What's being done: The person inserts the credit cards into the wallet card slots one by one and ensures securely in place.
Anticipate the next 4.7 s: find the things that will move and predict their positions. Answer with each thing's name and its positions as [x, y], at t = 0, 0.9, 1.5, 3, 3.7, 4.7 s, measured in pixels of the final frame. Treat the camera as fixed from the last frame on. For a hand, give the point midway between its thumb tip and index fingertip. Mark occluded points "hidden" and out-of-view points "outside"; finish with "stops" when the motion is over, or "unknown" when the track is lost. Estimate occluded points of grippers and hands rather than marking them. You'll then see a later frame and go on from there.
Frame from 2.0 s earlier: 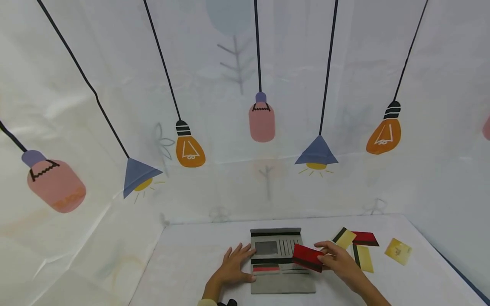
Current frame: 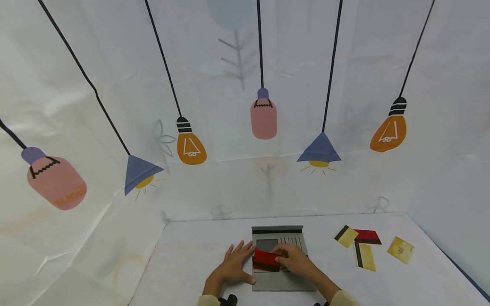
right hand: [274, 261] [275, 264] [275, 268] [274, 272] [274, 273] [327, 256]

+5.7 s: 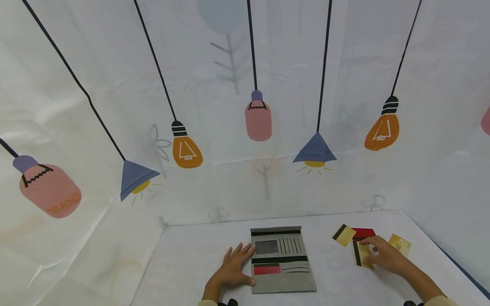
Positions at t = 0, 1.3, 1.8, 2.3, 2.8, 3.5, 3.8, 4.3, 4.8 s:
gold card with black stripe: [364, 253] [367, 255] [369, 256] [358, 257] [335, 250] [306, 251] [297, 251] stops
right hand: [365, 255] [366, 254] [373, 247] [367, 249] [345, 248] [315, 251] [307, 252] stops

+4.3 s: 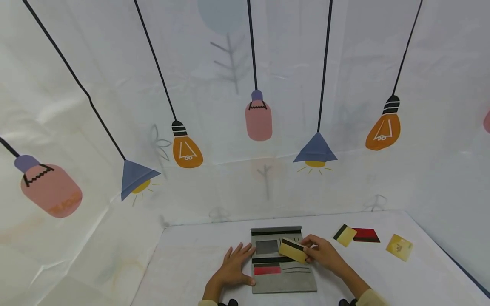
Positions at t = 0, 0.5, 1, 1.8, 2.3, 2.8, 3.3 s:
gold card with black stripe: [293, 251] [294, 254] [294, 259] [294, 261] stops
right hand: [304, 252] [305, 255] [303, 256] [304, 264] [306, 268] [301, 266] [300, 268]

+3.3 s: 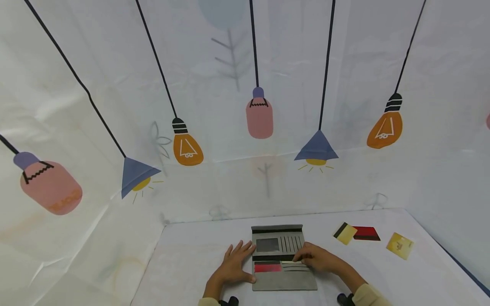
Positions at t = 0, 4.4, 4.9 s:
gold card with printed emblem: [400, 246] [394, 255] [384, 256]
right hand: [300, 266] [409, 255] [399, 252]

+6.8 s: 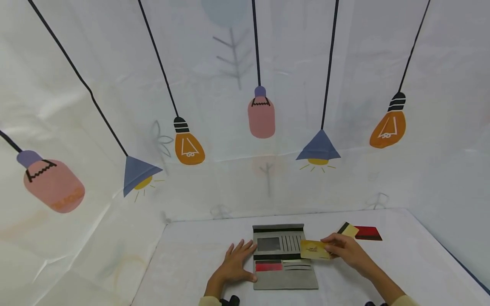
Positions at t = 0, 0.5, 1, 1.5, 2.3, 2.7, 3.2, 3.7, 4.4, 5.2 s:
gold card with printed emblem: [315, 250] [309, 252] [305, 257] [301, 258] [296, 257] [296, 254] [297, 256] [297, 258] stops
right hand: [325, 249] [319, 252] [315, 255] [311, 256] [307, 257] [309, 258] [309, 258] [307, 257] [305, 259] [305, 261]

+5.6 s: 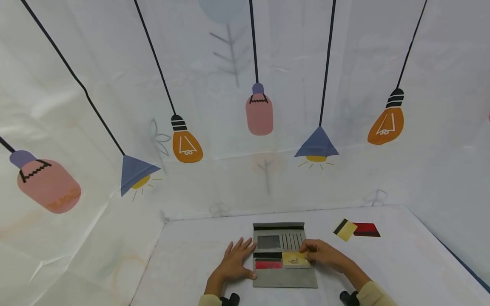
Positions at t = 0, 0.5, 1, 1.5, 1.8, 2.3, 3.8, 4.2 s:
right hand: [304, 260] [305, 261] [306, 264] [308, 264] [307, 266] [308, 268] [308, 269] [312, 263]

